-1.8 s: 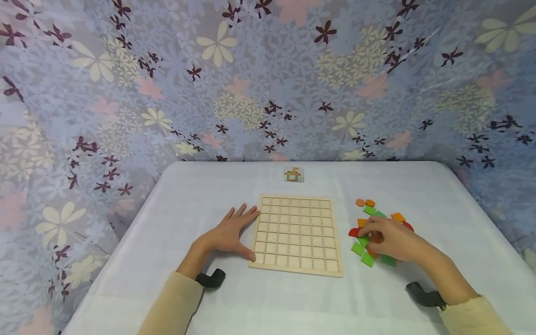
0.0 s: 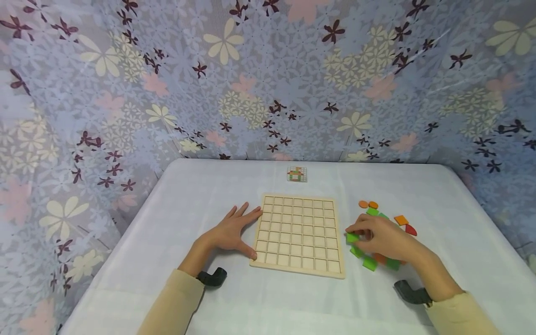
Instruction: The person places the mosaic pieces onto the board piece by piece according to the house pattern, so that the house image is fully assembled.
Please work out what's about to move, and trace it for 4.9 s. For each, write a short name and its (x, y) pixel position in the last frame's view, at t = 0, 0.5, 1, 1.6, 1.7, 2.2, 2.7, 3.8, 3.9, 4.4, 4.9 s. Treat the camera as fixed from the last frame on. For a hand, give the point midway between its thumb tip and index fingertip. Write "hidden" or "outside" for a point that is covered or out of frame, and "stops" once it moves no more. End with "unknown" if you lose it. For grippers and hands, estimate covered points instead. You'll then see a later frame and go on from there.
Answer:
light green square tile: (352, 238) (326, 231) (317, 229) (308, 229) (308, 229) (304, 229) (297, 230) (281, 234) (279, 234) (276, 235) (274, 235)
right hand: (355, 237) (330, 231) (320, 228) (312, 229) (311, 228) (308, 229) (301, 229) (285, 233) (283, 234) (280, 235) (279, 237)

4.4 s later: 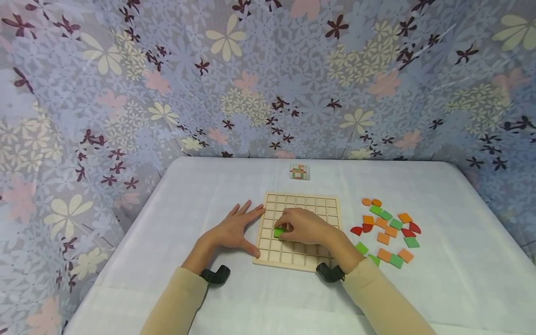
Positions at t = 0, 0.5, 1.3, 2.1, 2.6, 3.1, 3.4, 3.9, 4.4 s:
right hand: (283, 233) (282, 235) (291, 232) (316, 233) (335, 238) (353, 244) (362, 249) (367, 251) (362, 247)

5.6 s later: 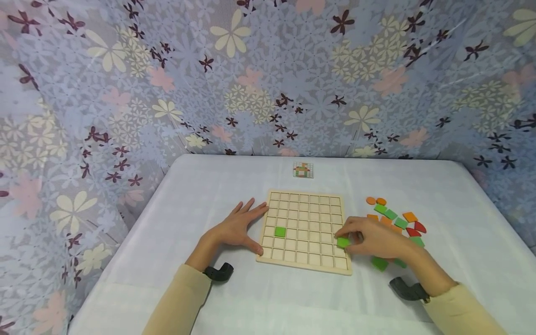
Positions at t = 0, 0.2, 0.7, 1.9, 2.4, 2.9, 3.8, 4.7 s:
light green square tile: (343, 242) (338, 243) (326, 244) (297, 243) (288, 241) (282, 242) stops
right hand: (344, 243) (339, 244) (328, 244) (299, 243) (290, 241) (284, 242) (284, 242) (291, 239)

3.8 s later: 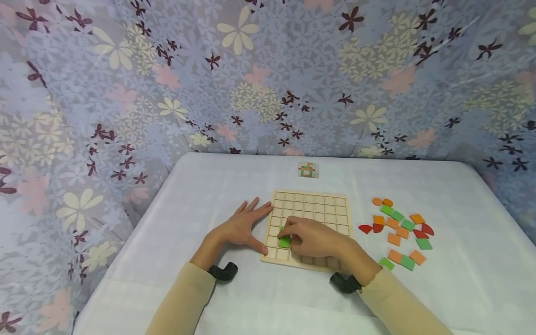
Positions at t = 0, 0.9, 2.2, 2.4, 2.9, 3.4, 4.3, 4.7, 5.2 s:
light green square tile: (387, 264) (387, 264) (387, 264) (387, 264) (387, 264) (387, 264) (383, 260) (378, 252) (361, 248)
right hand: (290, 242) (296, 239) (352, 246) (359, 249) (379, 256) (393, 265) (388, 258) (380, 250) (365, 249)

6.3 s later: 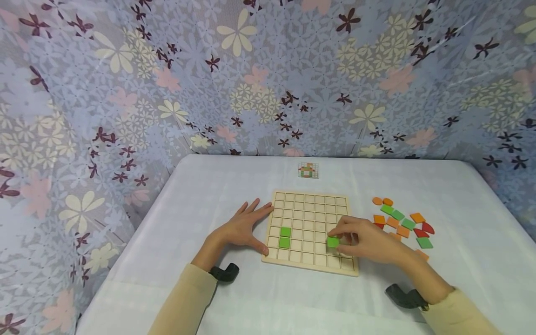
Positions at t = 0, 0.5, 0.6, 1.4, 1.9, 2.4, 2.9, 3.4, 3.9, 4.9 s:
light green square tile: (333, 242) (321, 245) (319, 245) (309, 247) (302, 247) (294, 249) (287, 252) (283, 253) stops
right hand: (337, 242) (325, 244) (324, 245) (314, 247) (306, 249) (299, 249) (291, 253) stops

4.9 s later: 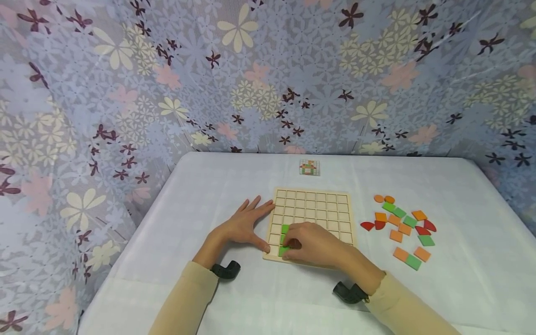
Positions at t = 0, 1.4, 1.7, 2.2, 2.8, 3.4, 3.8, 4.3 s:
right hand: (290, 253) (347, 229) (362, 223) (385, 212) (408, 210) (416, 212) (419, 218) (417, 217)

